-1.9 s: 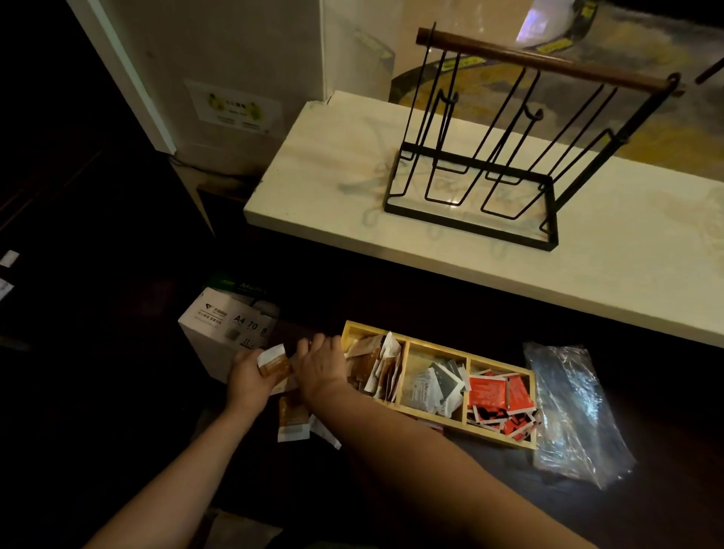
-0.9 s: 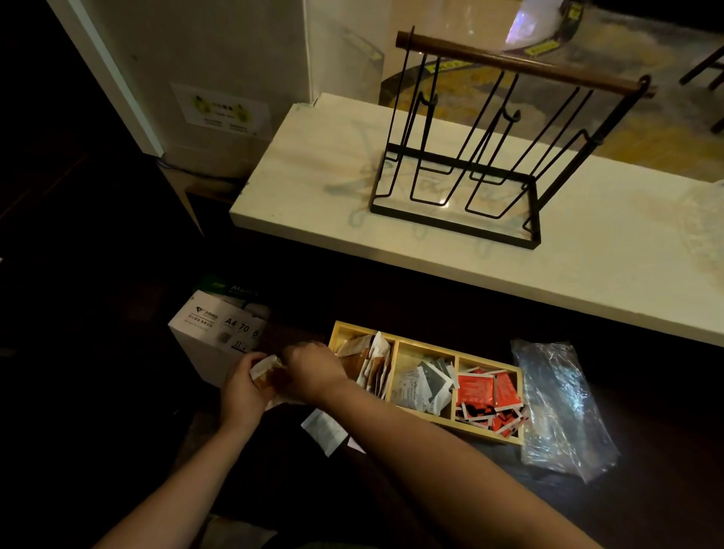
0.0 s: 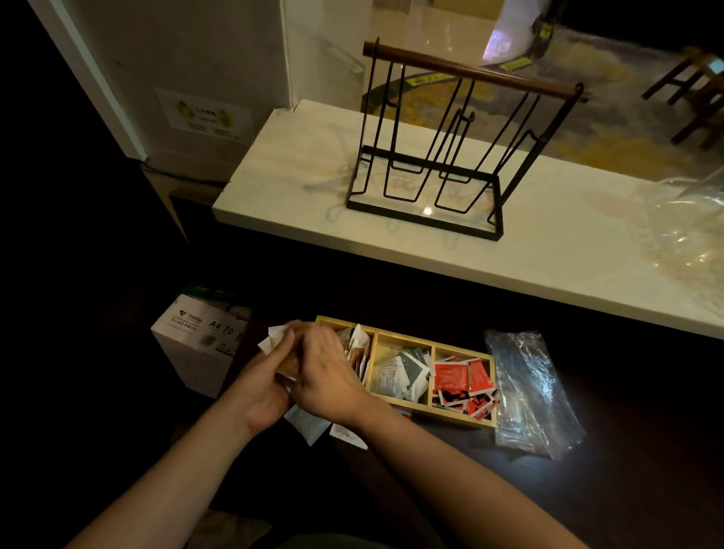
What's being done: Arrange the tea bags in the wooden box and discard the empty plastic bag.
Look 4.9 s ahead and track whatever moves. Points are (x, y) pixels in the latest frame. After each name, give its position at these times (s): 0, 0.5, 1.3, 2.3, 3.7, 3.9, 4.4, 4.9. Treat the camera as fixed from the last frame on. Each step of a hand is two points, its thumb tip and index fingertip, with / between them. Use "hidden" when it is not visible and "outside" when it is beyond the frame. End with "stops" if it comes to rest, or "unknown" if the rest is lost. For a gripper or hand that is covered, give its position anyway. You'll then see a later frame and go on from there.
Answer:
bunch of brown and white tea bags: (283, 353) (287, 414) (312, 427) (311, 406) (345, 358) (346, 361) (338, 355) (341, 357)
white tea bag packet: (307, 423) (339, 428) (341, 419) hidden hidden hidden hidden hidden
left hand: (297, 335)/(311, 327) (299, 416)/(302, 397) (319, 432)/(316, 411) (323, 389)/(336, 388) (348, 354)/(336, 317) (345, 353)/(345, 326) (326, 351)/(324, 318) (344, 360)/(336, 326)
right hand: (288, 372)/(292, 338) (343, 423)/(336, 402) (343, 419)/(345, 403) (332, 414)/(329, 398) (367, 356)/(366, 344) (368, 362)/(365, 351) (364, 369)/(365, 341) (378, 378)/(377, 354)

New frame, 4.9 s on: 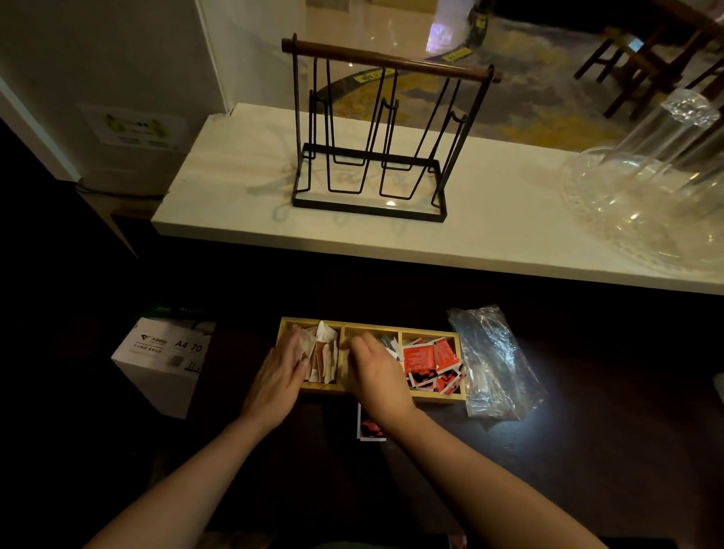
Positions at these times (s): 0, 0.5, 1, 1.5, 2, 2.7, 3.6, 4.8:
stack of red and black tea bags: (370, 426) (399, 406) (423, 389) (427, 366) (420, 361) stops
single brown tea bag: hidden hidden hidden (470, 376) (465, 357) (458, 328) hidden hidden
clear plastic bag: (496, 363) (496, 363) (496, 363) (518, 349) (528, 352) (531, 352) (531, 352) (519, 354)
left hand: (310, 358)/(300, 325) (274, 353)/(288, 348) (400, 371)/(408, 373) (404, 349)/(409, 352) (408, 343)/(409, 343) (396, 383)/(409, 364) (333, 359)/(320, 326) (321, 324)/(314, 308)
right hand: (347, 370)/(342, 347) (373, 423)/(365, 400) (434, 409)/(415, 369) (494, 390)/(481, 359) (470, 371)/(466, 355) (451, 317)/(452, 315) (334, 333)/(338, 319) (515, 350)/(560, 339)

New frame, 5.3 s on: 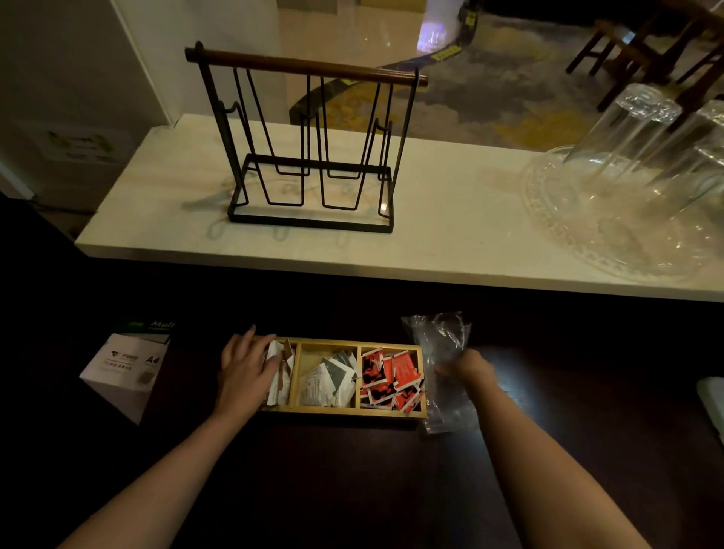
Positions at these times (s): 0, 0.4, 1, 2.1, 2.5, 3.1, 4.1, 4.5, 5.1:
clear plastic bag: (442, 371) (438, 349) (362, 374) (357, 400) (345, 402) (332, 378) (350, 386) (343, 378) (328, 329)
left hand: (279, 353)/(274, 334) (281, 348)/(277, 327) (351, 352)/(331, 320) (347, 363)/(349, 372) (328, 351)/(324, 362) (311, 339)/(263, 270) (293, 355)/(315, 372) (324, 366)/(321, 334) (317, 369)/(324, 340)
right hand: (431, 365)/(454, 366) (443, 348)/(450, 334) (363, 350)/(401, 292) (374, 332)/(359, 319) (380, 319)/(382, 321) (379, 308)/(369, 300) (409, 357)/(387, 365) (406, 351)/(382, 362) (305, 377)/(311, 357)

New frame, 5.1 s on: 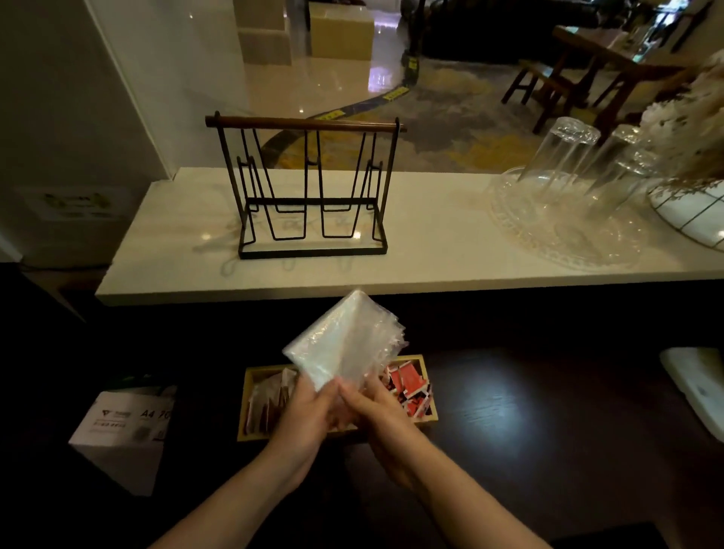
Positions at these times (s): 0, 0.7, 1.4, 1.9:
clear plastic bag: (346, 343) (532, 518) outside outside
left hand: (343, 380)/(344, 353) (422, 483)/(444, 482) (498, 535)/(508, 524) (497, 535)/(515, 524)
right hand: (334, 387)/(333, 371) outside/(511, 544) outside outside

